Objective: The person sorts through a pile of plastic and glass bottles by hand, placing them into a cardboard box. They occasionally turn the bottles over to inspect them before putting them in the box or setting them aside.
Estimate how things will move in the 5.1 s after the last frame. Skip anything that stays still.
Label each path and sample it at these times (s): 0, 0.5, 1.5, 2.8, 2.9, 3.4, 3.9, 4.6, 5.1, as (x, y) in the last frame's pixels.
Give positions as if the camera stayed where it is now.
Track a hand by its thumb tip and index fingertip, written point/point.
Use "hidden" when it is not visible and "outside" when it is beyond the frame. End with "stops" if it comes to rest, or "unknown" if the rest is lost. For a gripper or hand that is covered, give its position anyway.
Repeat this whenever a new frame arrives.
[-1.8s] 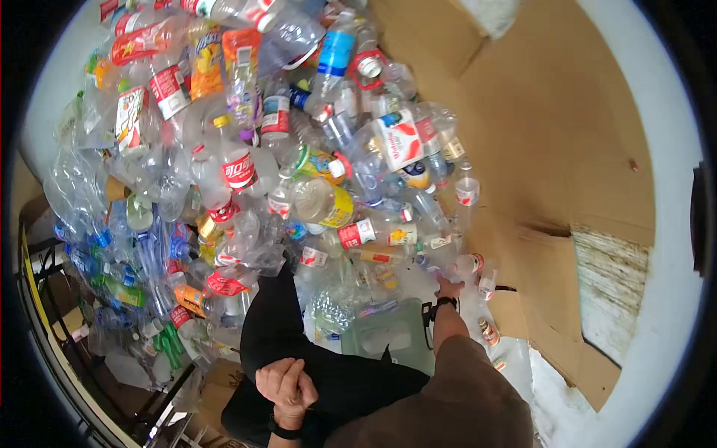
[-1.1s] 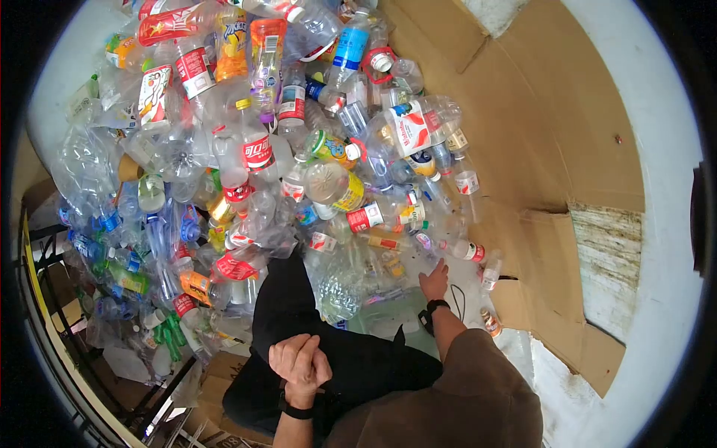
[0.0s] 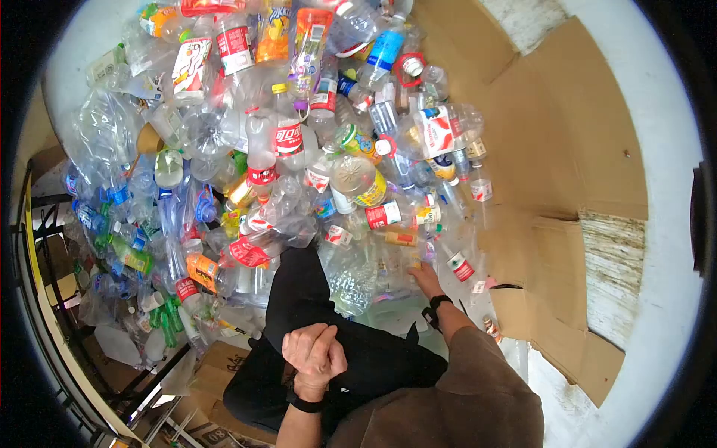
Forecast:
clear bottle with small yellow label: (400, 264) (358, 306) (303, 333) outside outside (283, 447) (263, 420) (253, 419) hidden
clear tea bottle with white label and green neck band: hidden hidden hidden (261, 447) outside (274, 443) (256, 413) hidden hidden
left hand: (328, 337)/(335, 328) (374, 352)/(336, 321) (324, 354)/(257, 321) outside outside outside/(277, 441) (253, 411)/(260, 414) (233, 397)/(219, 404) (232, 415)/(221, 420)
right hand: (409, 272)/(416, 265) (376, 344)/(380, 293) (448, 235)/(447, 214) outside/(240, 427) outside/(245, 436) outside/(261, 436) (300, 416)/(287, 404) (307, 400)/(297, 391) (282, 408)/(266, 400)

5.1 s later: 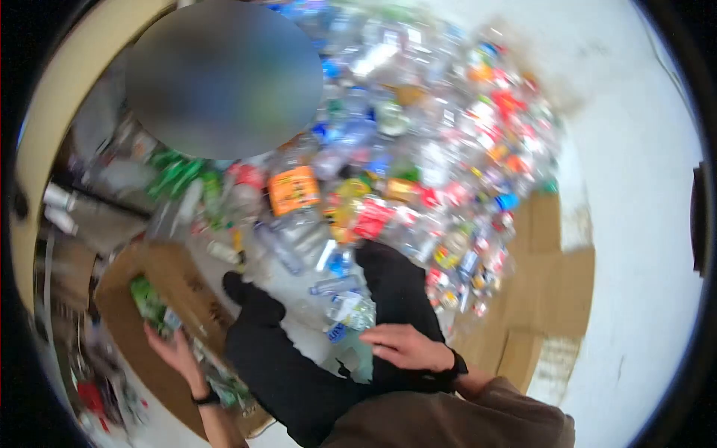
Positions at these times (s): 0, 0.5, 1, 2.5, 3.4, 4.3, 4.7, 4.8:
flat bottle with white and orange label: (444, 299) (444, 299) (444, 299) (479, 304) (271, 388) (157, 296) stops
left hand: (175, 329)/(148, 321) (441, 328)/(456, 289) (467, 299)/(466, 290) (475, 325)/(472, 293) (274, 409)/(254, 391) (171, 331)/(163, 329) (202, 382)/(181, 373) (220, 393)/(195, 383)
right hand: (379, 349)/(365, 334) (457, 307)/(456, 303) (424, 312)/(429, 308) (484, 330)/(486, 310) (414, 385)/(406, 363) (371, 392)/(358, 375) (375, 388)/(361, 374) (386, 386)/(373, 375)

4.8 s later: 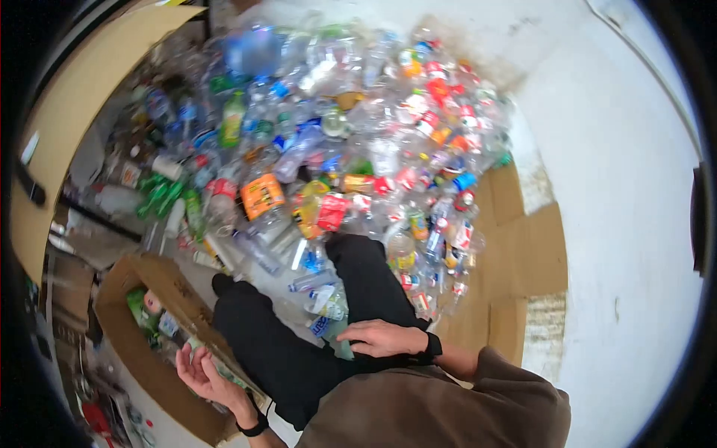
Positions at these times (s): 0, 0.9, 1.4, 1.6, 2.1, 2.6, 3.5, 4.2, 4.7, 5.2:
juice bottle with yellow and green label: hidden (413, 211) (435, 221) (429, 251) (394, 246) (397, 256) (405, 258) (395, 268) (423, 245) (195, 388)
clear water bottle with dark green label: hidden hidden hidden hidden (460, 219) (431, 222) (431, 219) (432, 220) (460, 228) (281, 363)
left hand: (201, 358)/(179, 350) (418, 271)/(425, 261) (426, 268)/(424, 255) (437, 246)/(420, 246) (415, 247)/(396, 236) (425, 271)/(391, 242) (432, 275)/(399, 241) (418, 289)/(394, 257) (428, 266)/(413, 241) (214, 401)/(196, 391)
right hand: (356, 347)/(342, 337) (416, 221)/(427, 207) (435, 239)/(443, 219) (443, 277)/(446, 261) (442, 255)/(445, 241) (423, 241)/(435, 237) (423, 244)/(431, 231) (427, 235)/(439, 227) (463, 253)/(454, 234) (328, 379)/(293, 326)

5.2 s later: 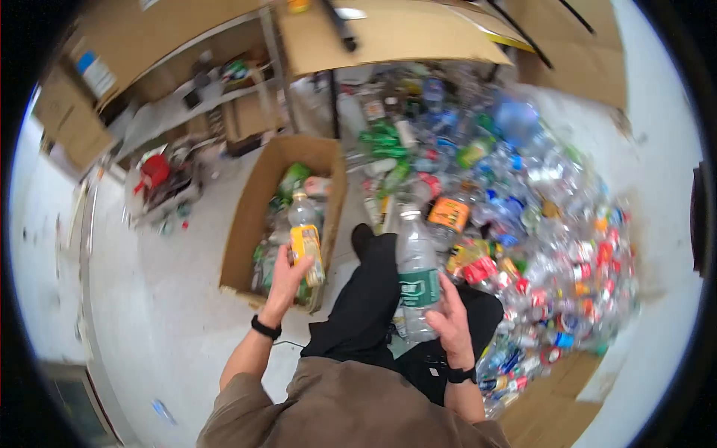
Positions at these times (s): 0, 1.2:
juice bottle with yellow and green label: (305, 241) (294, 171)
clear water bottle with dark green label: (417, 277) (305, 212)
left hand: (311, 258)/(302, 242) (311, 231)/(303, 218)
right hand: (428, 314)/(437, 274) (338, 264)/(347, 222)

